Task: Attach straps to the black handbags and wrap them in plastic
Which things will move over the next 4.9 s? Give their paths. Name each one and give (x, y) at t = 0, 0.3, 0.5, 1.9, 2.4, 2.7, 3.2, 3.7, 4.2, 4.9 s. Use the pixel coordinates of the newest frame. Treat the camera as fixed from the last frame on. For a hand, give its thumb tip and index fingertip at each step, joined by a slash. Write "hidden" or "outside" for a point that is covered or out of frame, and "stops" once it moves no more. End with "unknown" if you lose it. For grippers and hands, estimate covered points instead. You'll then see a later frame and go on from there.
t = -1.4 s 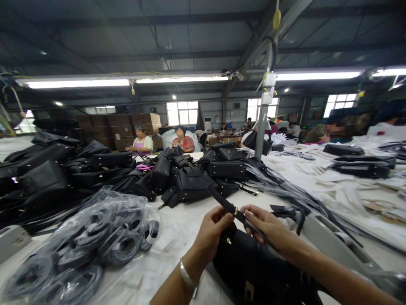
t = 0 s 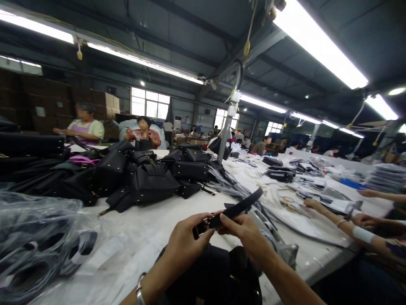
black strap in plastic sleeve: (233, 212) (227, 216) (227, 216) (228, 217) (245, 213) (221, 229) (216, 228) (202, 228) (189, 226) (222, 214)
left hand: (211, 230)/(215, 217) (214, 231)/(217, 221) (214, 233)/(216, 221) (208, 227)/(210, 222) (202, 235)/(206, 220) (201, 231)/(201, 221) (203, 237)/(203, 224) (191, 231)/(197, 220) (112, 245)/(114, 238) (197, 219)/(198, 223)
right hand: (221, 216)/(213, 216) (230, 209)/(224, 210) (231, 209)/(227, 210) (229, 210)/(227, 204) (279, 192)/(266, 192) (227, 221)/(242, 241) (219, 219)/(232, 237) (198, 234)/(191, 222) (204, 228)/(200, 222) (215, 217)/(206, 232)

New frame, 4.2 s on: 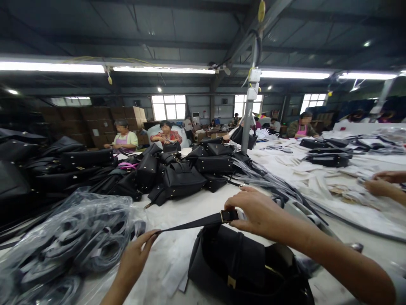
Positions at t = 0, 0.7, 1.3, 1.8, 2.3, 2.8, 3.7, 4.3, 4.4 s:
black handbag: (246, 268) (251, 274) (282, 259) (282, 259) (292, 259) (301, 261) (303, 264) (306, 267) (308, 268)
black strap in plastic sleeve: (219, 219) (251, 207) (255, 189) (272, 193) (281, 196) (279, 198) (268, 205) stops
left hand: (157, 232)/(157, 227) (225, 212)/(226, 216) (235, 201)/(239, 198) (258, 203)/(267, 201) (268, 201)/(270, 203) (272, 204)/(273, 207) (260, 210)/(262, 212) (260, 215)/(264, 211) (262, 218)/(265, 213)
right hand: (234, 221)/(229, 215) (243, 210)/(236, 225) (250, 176)/(251, 183) (266, 180)/(263, 186) (269, 212)/(252, 208) (276, 210)/(258, 217) (268, 224)/(272, 202) (254, 229)/(265, 201) (253, 229)/(263, 202)

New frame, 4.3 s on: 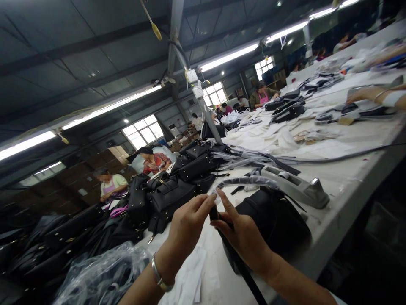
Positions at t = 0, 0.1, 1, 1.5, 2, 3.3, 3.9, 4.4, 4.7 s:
black handbag: (270, 225) (271, 226) (272, 228) (272, 235) (271, 237) (267, 233) (272, 235) (271, 233) (270, 230)
black strap in plastic sleeve: (219, 193) (219, 193) (221, 197) (216, 197) (217, 200) (213, 203) (211, 204) (210, 204) (206, 204)
left hand: (211, 206)/(216, 200) (211, 209)/(216, 202) (212, 218)/(217, 215) (211, 218)/(217, 214) (208, 215)/(209, 210) (210, 227)/(212, 221) (212, 236)/(217, 234) (211, 228)/(213, 222) (199, 226)/(207, 225)
right hand: (214, 219)/(219, 190) (213, 219)/(219, 191) (222, 223)/(229, 193) (218, 225)/(222, 193) (221, 222)/(227, 194) (216, 230)/(221, 205) (216, 230)/(220, 201) (214, 230)/(216, 204) (212, 231)/(209, 207)

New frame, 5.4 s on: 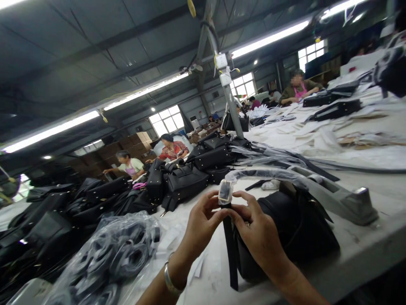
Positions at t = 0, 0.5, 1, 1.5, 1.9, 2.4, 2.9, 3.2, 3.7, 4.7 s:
black handbag: (287, 232) (275, 231) (272, 231) (268, 231) (266, 232) (272, 240) (268, 242) (266, 248) (266, 250) (256, 256)
black strap in plastic sleeve: (227, 188) (228, 188) (233, 190) (243, 189) (243, 192) (248, 194) (252, 193) (261, 195) (264, 192) (248, 198)
left hand: (229, 209)/(222, 193) (228, 208)/(230, 202) (230, 210)/(227, 198) (232, 208)/(233, 202) (231, 209)/(235, 207) (240, 236)/(242, 238) (249, 206)/(247, 196) (258, 207)/(258, 197) (261, 207)/(270, 206) (242, 207)/(248, 206)
right hand: (231, 209)/(234, 194) (236, 203)/(228, 200) (237, 211)/(233, 210) (232, 219)/(230, 214) (237, 220)/(231, 216) (249, 214)/(253, 198) (256, 216)/(249, 203) (265, 217)/(259, 227) (268, 215)/(270, 231) (256, 212)/(256, 197)

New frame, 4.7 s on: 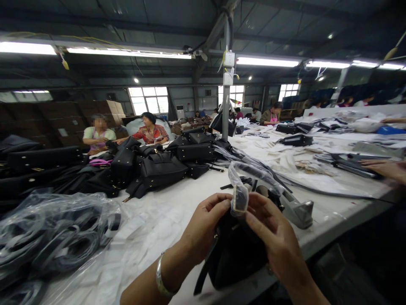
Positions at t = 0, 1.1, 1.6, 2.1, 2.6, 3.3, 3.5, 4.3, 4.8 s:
black handbag: (240, 251) (236, 256) (238, 255) (236, 256) (235, 258) (234, 256) (236, 255) (237, 252) (243, 247)
black strap in plastic sleeve: (240, 195) (246, 186) (251, 187) (252, 184) (250, 182) (247, 189) (253, 188) (241, 193) (237, 194)
left hand: (235, 203)/(239, 202) (246, 213)/(247, 211) (238, 217)/(241, 211) (243, 216)/(239, 211) (245, 217)/(242, 210) (243, 222)/(245, 211) (240, 223)/(241, 216) (231, 212)/(235, 214) (227, 210)/(224, 204)
right hand: (246, 209)/(244, 195) (250, 186)/(247, 184) (250, 191)/(252, 182) (255, 184)/(254, 177) (249, 184)/(251, 179) (249, 187)/(248, 183) (255, 184)/(257, 180) (247, 175)/(249, 160) (224, 207)/(238, 178)

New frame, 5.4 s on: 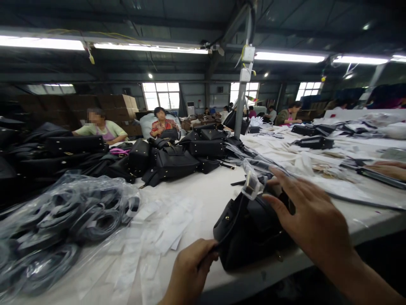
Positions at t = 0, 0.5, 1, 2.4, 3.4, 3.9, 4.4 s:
black strap in plastic sleeve: (247, 191) (261, 189) (259, 198) (254, 204) (248, 205) (240, 205) (230, 221)
left hand: (217, 252)/(222, 251) (225, 223)/(225, 213) (242, 222)/(238, 210) (247, 228)/(240, 213) (250, 231)/(244, 217) (238, 222)/(233, 208) (195, 245)/(188, 228)
right hand: (262, 196)/(267, 169) (273, 201)/(269, 212) (288, 200)/(269, 199) (262, 217)/(266, 223) (252, 217)/(271, 225) (248, 226)/(232, 204) (250, 215)/(247, 215)

